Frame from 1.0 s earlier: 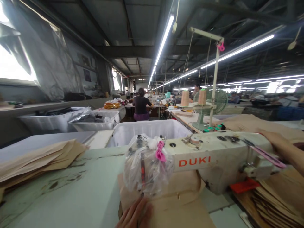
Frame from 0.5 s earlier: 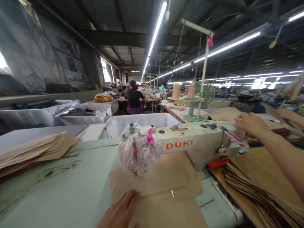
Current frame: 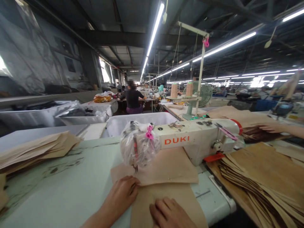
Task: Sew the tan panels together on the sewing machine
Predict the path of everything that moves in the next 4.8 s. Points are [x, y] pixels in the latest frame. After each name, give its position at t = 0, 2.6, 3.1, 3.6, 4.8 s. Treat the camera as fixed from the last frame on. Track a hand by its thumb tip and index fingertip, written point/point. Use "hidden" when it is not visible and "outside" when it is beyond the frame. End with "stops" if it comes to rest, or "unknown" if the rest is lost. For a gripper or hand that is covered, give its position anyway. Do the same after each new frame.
tan panel with zipper: [159, 187] [152, 170] [153, 169] stops
left hand: [132, 188]/[140, 188] [130, 177]/[132, 185] [131, 181]/[135, 185] [132, 200]/[136, 175] [136, 201]/[137, 175]

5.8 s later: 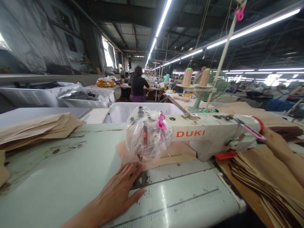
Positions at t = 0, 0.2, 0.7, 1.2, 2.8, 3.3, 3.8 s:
tan panel with zipper: [159, 159] [158, 159] [167, 154] [167, 155] [174, 197] [180, 205] [180, 204]
right hand: [265, 127]/[263, 131] [241, 135]/[240, 131] [148, 165]/[141, 162] [147, 166]/[139, 160] [157, 222]/[150, 219] outside outside

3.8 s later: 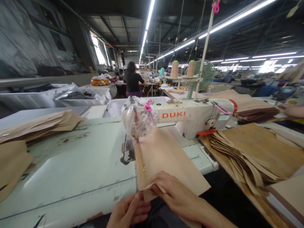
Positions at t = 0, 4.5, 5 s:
tan panel with zipper: [165, 163] [157, 148] [157, 148]
left hand: [141, 192]/[148, 195] [136, 164]/[141, 148] [134, 157]/[139, 147]

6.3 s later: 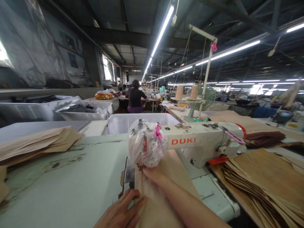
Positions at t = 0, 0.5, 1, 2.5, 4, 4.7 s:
tan panel with zipper: [166, 190] [165, 181] [164, 171] [163, 170] [161, 191] [170, 177]
right hand: [143, 162]/[139, 159] [149, 192]/[142, 184] [148, 182]/[141, 174] [149, 176]/[142, 170] [153, 173]/[149, 170] [143, 183]/[141, 167]

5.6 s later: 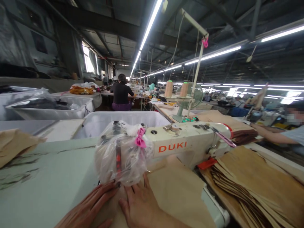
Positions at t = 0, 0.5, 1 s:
tan panel with zipper: [164, 193] [143, 222] outside
right hand: [119, 200]/[120, 177] [161, 194]/[161, 182] outside

